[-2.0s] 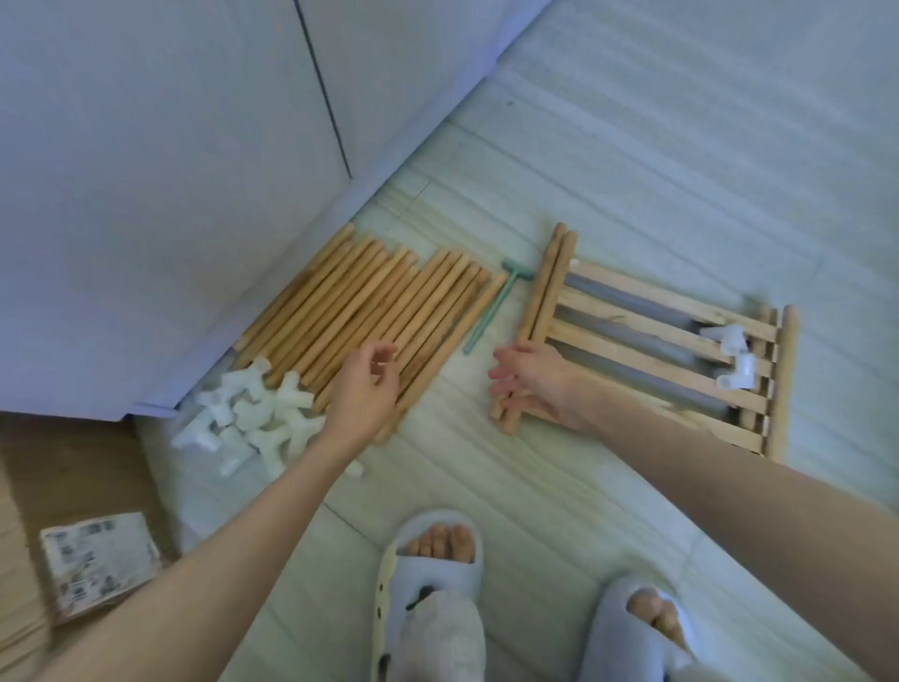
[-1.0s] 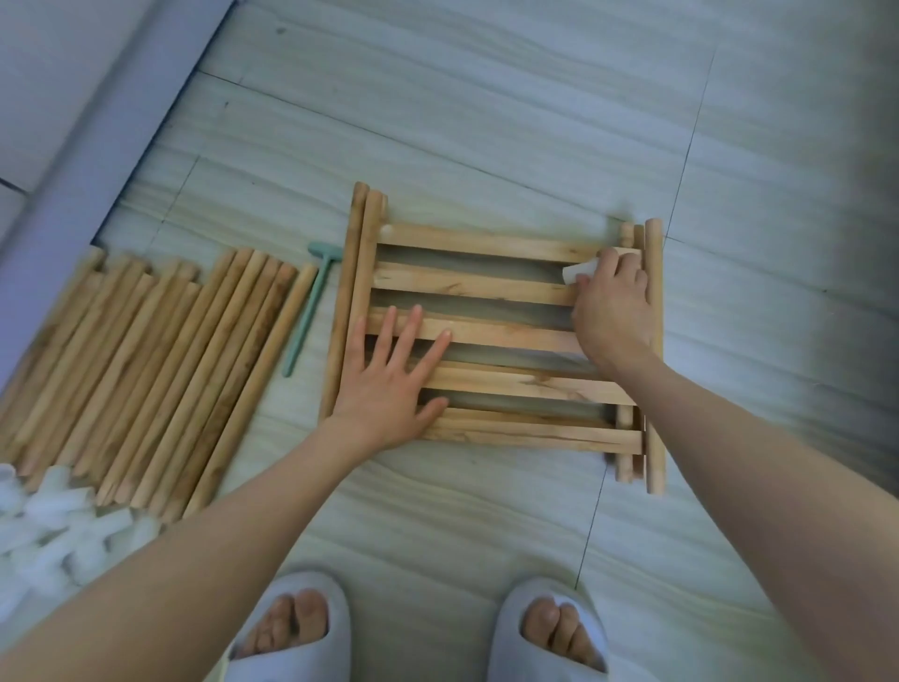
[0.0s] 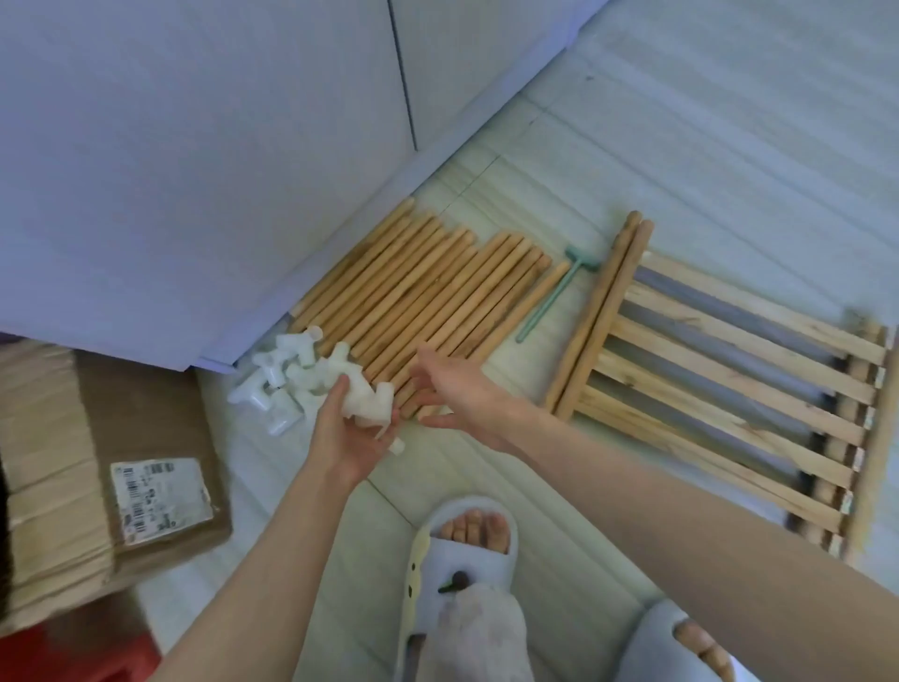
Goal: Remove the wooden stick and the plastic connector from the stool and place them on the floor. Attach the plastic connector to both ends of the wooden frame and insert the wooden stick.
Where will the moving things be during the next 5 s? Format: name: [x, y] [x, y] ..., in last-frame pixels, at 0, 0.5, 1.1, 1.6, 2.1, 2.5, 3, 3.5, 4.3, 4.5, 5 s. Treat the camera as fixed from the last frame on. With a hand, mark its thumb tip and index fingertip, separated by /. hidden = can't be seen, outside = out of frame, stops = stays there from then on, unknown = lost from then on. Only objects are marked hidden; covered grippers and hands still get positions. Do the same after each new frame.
slatted wooden frame: [737, 380] [737, 380] [737, 379] [760, 335] [856, 228] [896, 229] [792, 347] [829, 415] outside outside outside
stack of slatted wooden frames: [723, 388] [723, 388] [730, 383] [763, 334] [857, 231] stops
white plastic connector: [377, 405] [377, 338] [409, 344] stops
white plastic connector: [354, 394] [337, 326] [341, 315] stops
left hand: [350, 374]/[377, 380] [312, 343]/[318, 360] [605, 389]/[583, 352] [624, 334]/[631, 275] [701, 243]/[701, 206] [738, 237]/[729, 211] [631, 343]/[612, 341] [667, 383]/[629, 425] outside outside [717, 359]/[717, 327]
right hand: [423, 349]/[410, 376] [524, 355]/[522, 374] [789, 458]/[800, 433] [832, 432]/outside outside outside outside outside outside outside [858, 371]/[828, 343]

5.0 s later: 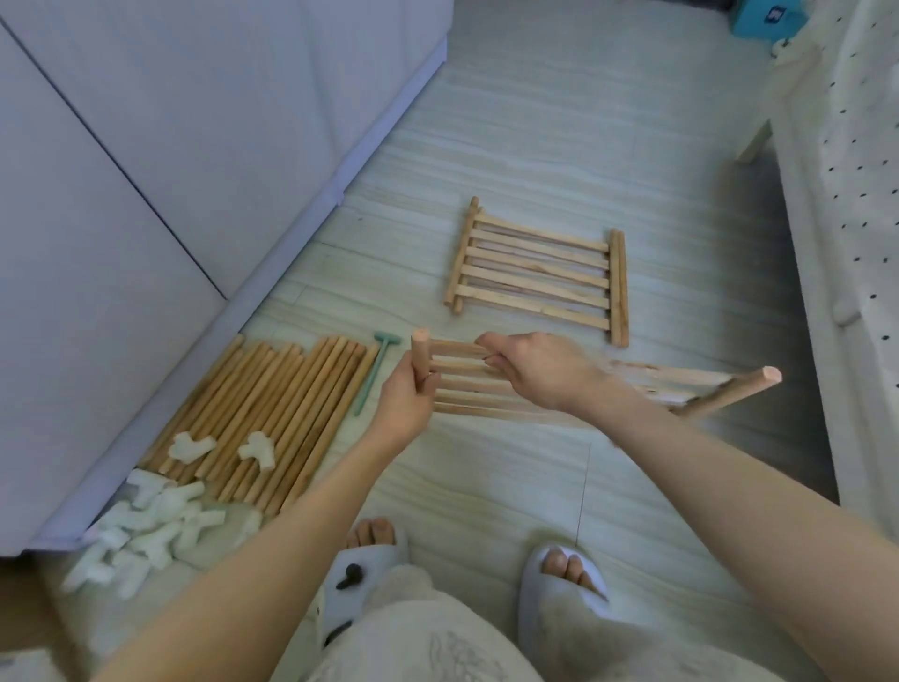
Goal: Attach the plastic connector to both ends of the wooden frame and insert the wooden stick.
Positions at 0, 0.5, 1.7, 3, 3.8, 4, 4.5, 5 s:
slatted wooden frame: [576, 394] [503, 387] [520, 396] [517, 396] [518, 394] [517, 395] [525, 405] [523, 402]
white plastic connector: [257, 450] hidden [342, 324] [363, 315] [362, 318] [376, 326] [389, 333] [385, 332]
left hand: [437, 370]/[436, 351] [281, 434]/[263, 401] [363, 326]/[357, 305] [374, 317]/[370, 295] [359, 298]/[379, 293] [371, 309]/[392, 308] [382, 319]/[403, 318] [378, 315]/[400, 308]
right hand: [485, 348]/[479, 339] [427, 345]/[435, 344] [429, 357]/[436, 357] [429, 357]/[435, 353] [430, 354]/[435, 352] [430, 355]/[435, 352] [437, 360]/[445, 359] [432, 360]/[441, 358]

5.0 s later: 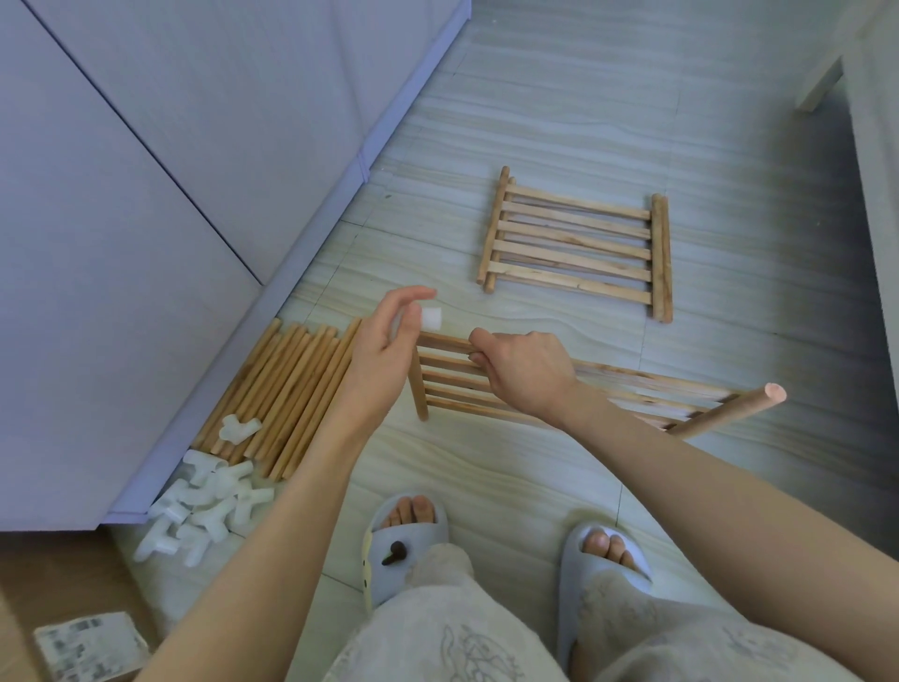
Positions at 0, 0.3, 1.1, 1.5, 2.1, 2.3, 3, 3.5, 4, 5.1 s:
white plastic connector: [423, 318] [420, 322] [420, 314] [416, 311] [420, 298] [420, 299] [420, 317] [420, 317] [423, 318] [416, 334]
round wooden stick: hidden hidden hidden [373, 396] [359, 411] [326, 321] [391, 185] [635, 167] [649, 344] [616, 353]
left hand: [416, 301]/[437, 293] [393, 298]/[420, 312] [393, 287]/[433, 300] [360, 431]/[358, 419] [370, 414]/[364, 411] [347, 344]/[353, 360] [438, 297]/[407, 299] [429, 302]/[432, 295] [420, 298]/[428, 305] [408, 314]/[431, 320]
right hand: [470, 344]/[478, 341] [472, 343]/[480, 341] [476, 340]/[483, 337] [473, 333]/[481, 335] [473, 324]/[483, 327] [475, 325]/[482, 324] [392, 208]/[392, 239] [608, 137]/[585, 152] [558, 327]/[578, 338] [522, 348]/[529, 334]

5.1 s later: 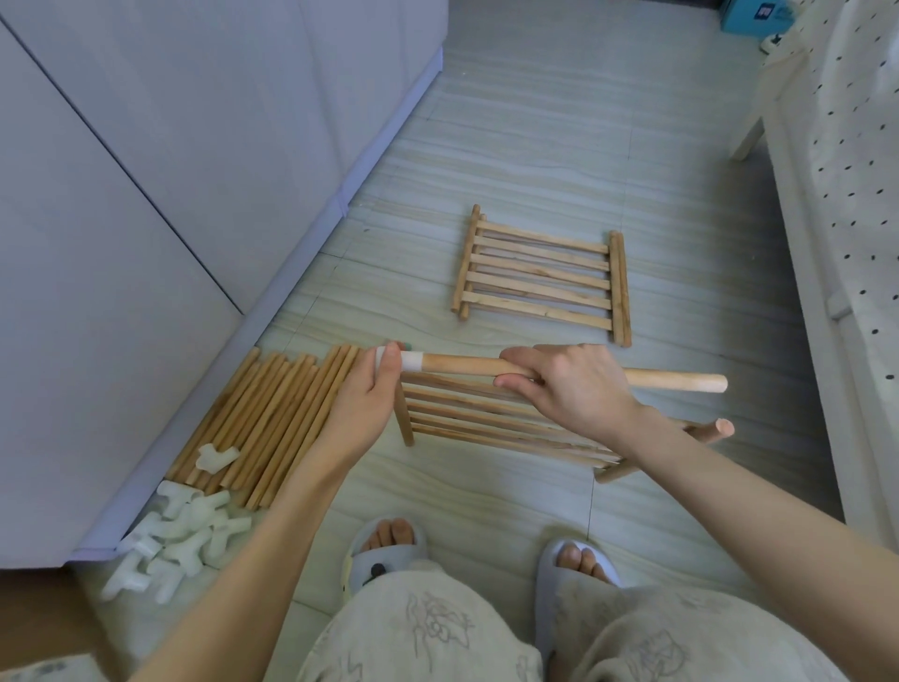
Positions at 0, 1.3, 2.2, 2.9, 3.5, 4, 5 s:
slatted wooden frame: [527, 419] [551, 406] [543, 422] [534, 412] [543, 414] [517, 385] [531, 396]
white plastic connector: [396, 360] [415, 344] [419, 345] [409, 354] [411, 354] [398, 314] [375, 324]
white plastic connector: hidden hidden hidden hidden hidden [284, 538] [464, 326]
round wooden stick: [569, 373] [589, 359] [591, 368] [585, 369] [586, 368] [566, 326] [562, 342]
left hand: [389, 341]/[410, 347] [427, 344]/[426, 337] [427, 341]/[425, 341] [420, 350]/[421, 336] [417, 352]/[421, 334] [272, 549]/[272, 516] [469, 327]/[457, 312]
right hand: [493, 371]/[499, 358] [504, 367]/[511, 384] [513, 356]/[525, 326] [497, 354]/[491, 357] [488, 397]/[479, 355] [469, 346]/[458, 339] [489, 387]/[479, 353]

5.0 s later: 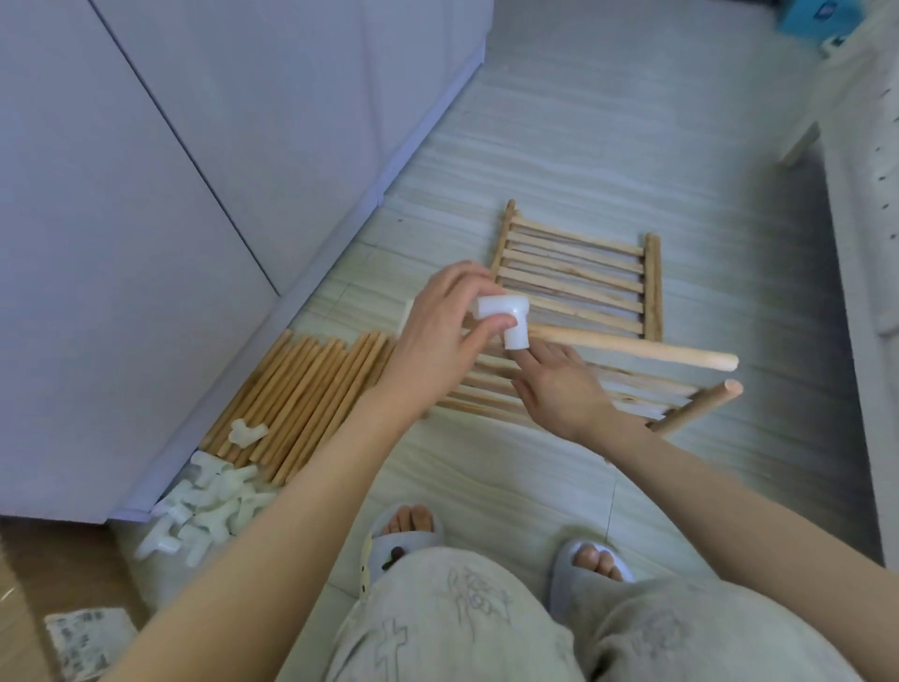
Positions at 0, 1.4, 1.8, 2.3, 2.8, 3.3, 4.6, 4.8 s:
slatted wooden frame: [562, 394] [564, 408] [574, 405] [574, 406] [574, 405] [579, 406] [562, 403] [562, 404]
white plastic connector: [410, 312] [423, 334] [427, 331] [428, 330] [427, 330] [430, 330] [424, 323] [422, 323]
white plastic connector: [507, 316] [741, 351] [789, 376] [788, 380] [767, 386] [753, 392] [760, 395] [750, 389]
round wooden stick: [597, 342] [569, 349] [584, 350] [583, 349] [577, 346] [579, 346] [568, 348] [566, 347]
left hand: [510, 319]/[497, 304] [553, 342]/[579, 329] [593, 347]/[606, 333] [590, 345]/[602, 334] [589, 343]/[603, 334] [618, 362]/[638, 327] [727, 391]/[718, 356] [717, 387]/[715, 358]
right hand: [520, 382]/[511, 347] [727, 369]/[727, 332] [786, 387]/[782, 360] [781, 390]/[803, 372] [758, 394]/[775, 357] [743, 396]/[757, 368] [748, 398]/[773, 384] [739, 395]/[759, 368]

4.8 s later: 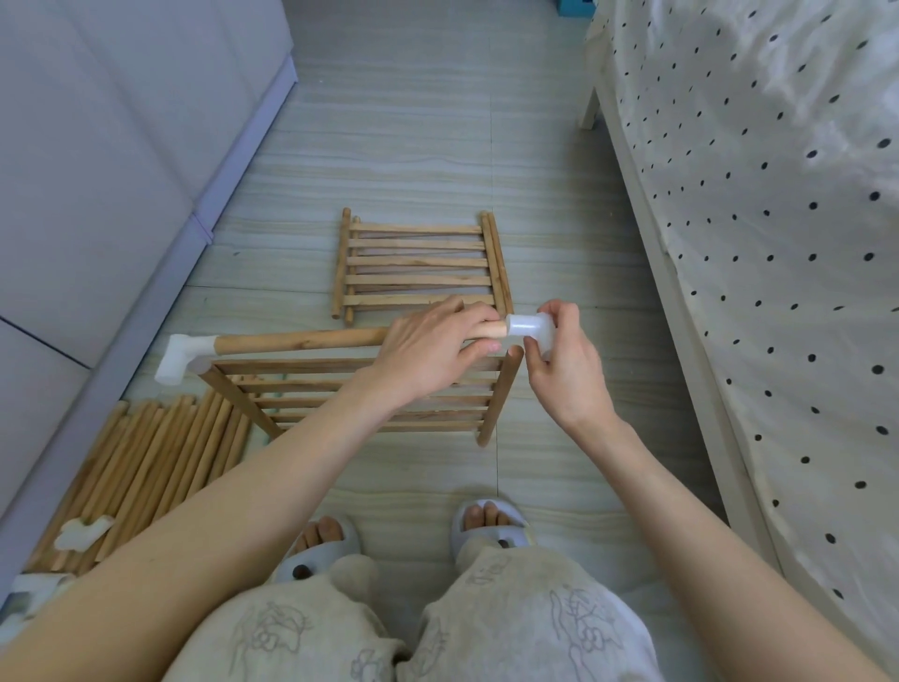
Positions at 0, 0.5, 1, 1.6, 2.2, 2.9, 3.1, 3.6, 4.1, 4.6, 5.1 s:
slatted wooden frame: [372, 394] [366, 394] [363, 392] [367, 384] [506, 395] [483, 415] [479, 422] [472, 426] [461, 417] [459, 417] [472, 418]
white plastic connector: [183, 354] [181, 347] [180, 336] [150, 324] [374, 475] [351, 488] [350, 485] [345, 484] [337, 473] [334, 459] [348, 470]
white plastic connector: [532, 329] [514, 334] [505, 333] [460, 297] [356, 332] [337, 383] [337, 395] [338, 400] [326, 398] [336, 417] [354, 424]
round wooden stick: [361, 337] [352, 332] [346, 328] [305, 302] [355, 413] [339, 442] [337, 447] [334, 449] [331, 446] hidden hidden
left hand: [500, 335]/[500, 310] [499, 330]/[501, 304] [482, 315]/[490, 303] [427, 283]/[446, 275] [358, 295]/[368, 318] [357, 316]/[368, 346] [345, 323]/[375, 349] [342, 322]/[372, 354] [336, 316]/[384, 339] [348, 334]/[405, 367] [370, 337]/[439, 382]
right hand: [524, 337]/[536, 308] [510, 357]/[520, 292] [499, 368]/[498, 369] [464, 334]/[462, 318] [384, 323]/[388, 302] [383, 388]/[408, 355] [383, 394]/[415, 371] [378, 395]/[413, 378] [381, 396]/[390, 372] [398, 425]/[443, 395] [422, 426]/[481, 408]

